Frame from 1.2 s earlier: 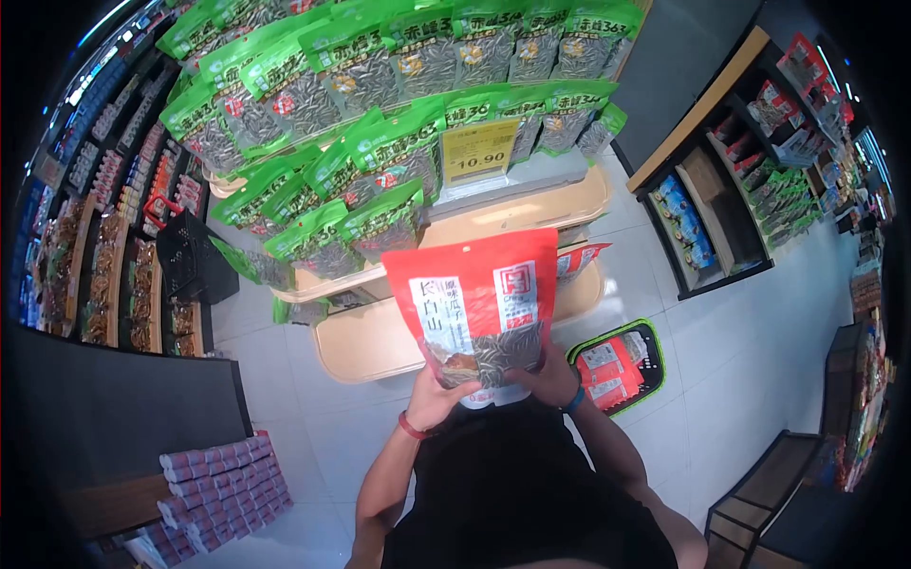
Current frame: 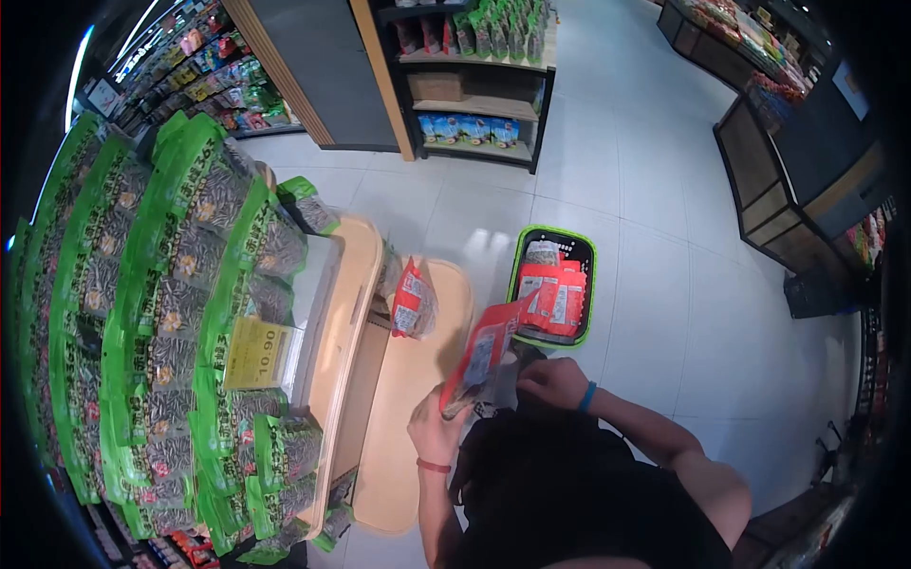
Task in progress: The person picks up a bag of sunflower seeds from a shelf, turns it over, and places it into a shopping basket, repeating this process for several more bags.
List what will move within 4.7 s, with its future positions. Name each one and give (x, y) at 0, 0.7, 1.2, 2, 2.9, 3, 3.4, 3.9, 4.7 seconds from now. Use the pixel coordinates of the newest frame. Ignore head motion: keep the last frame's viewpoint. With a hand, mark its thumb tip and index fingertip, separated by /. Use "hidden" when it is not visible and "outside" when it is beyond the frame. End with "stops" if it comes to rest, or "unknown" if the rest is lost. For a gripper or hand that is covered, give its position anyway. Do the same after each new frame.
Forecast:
red bag of sunflower seeds: (483, 357) (551, 290) (565, 272) stops
red bag of sunflower seeds: (413, 299) (413, 299) (413, 299) (413, 299) (413, 299) (413, 299) (411, 313) (412, 343) (447, 403)
left hand: (469, 410)/(447, 391) (518, 328)/(508, 308) (520, 362)/(514, 358) (532, 352)/(528, 353) (511, 362)/(507, 361) (499, 375)/(495, 374) (464, 441)/(456, 439) (424, 475)/(413, 473) (392, 456)/(399, 424)
right hand: (521, 387)/(527, 380) (568, 309)/(570, 301) (573, 275)/(578, 280) (562, 279)/(561, 276) (548, 336)/(555, 337) (515, 327)/(518, 322) (403, 302)/(396, 298) (411, 328)/(411, 324) (500, 380)/(489, 365)

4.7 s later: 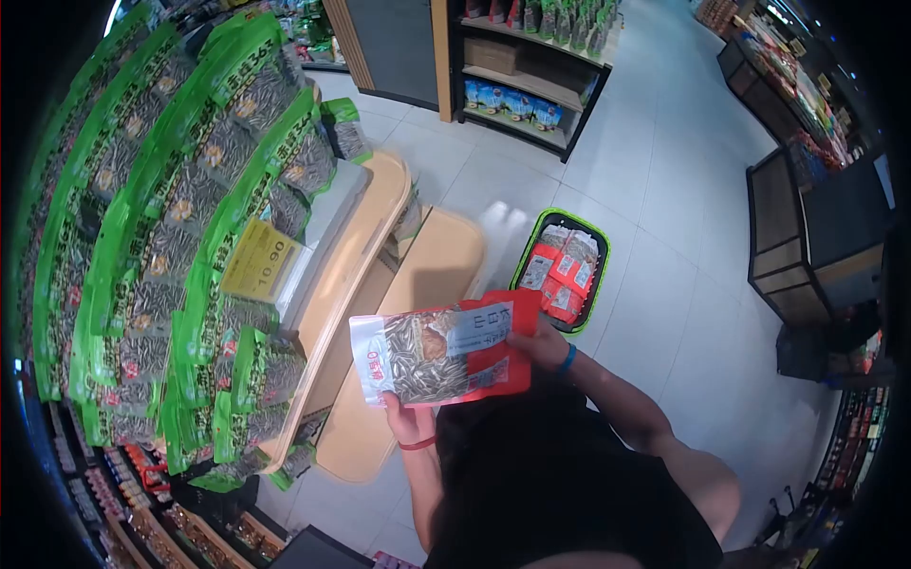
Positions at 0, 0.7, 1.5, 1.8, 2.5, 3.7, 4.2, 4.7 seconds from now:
red bag of sunflower seeds: (446, 351) (509, 294) (536, 257) (556, 261) stops
green and black shopping basket: (561, 270) (561, 270) (561, 270) (561, 270) (561, 270) (561, 270) (562, 266) (568, 246)
left hand: (382, 393)/(394, 362) (434, 335)/(437, 300) (479, 262)/(474, 253) (504, 234)/(500, 241) (498, 304)/(506, 321) (518, 311)/(524, 327) (517, 312)/(523, 325) (515, 312)/(520, 318)
right hand: (508, 335)/(499, 319) (579, 269)/(570, 263) (601, 231)/(593, 236) (600, 257)/(591, 254) (545, 275)/(544, 281) (579, 227)/(581, 221) (586, 221)/(589, 217) (594, 280)/(600, 283)

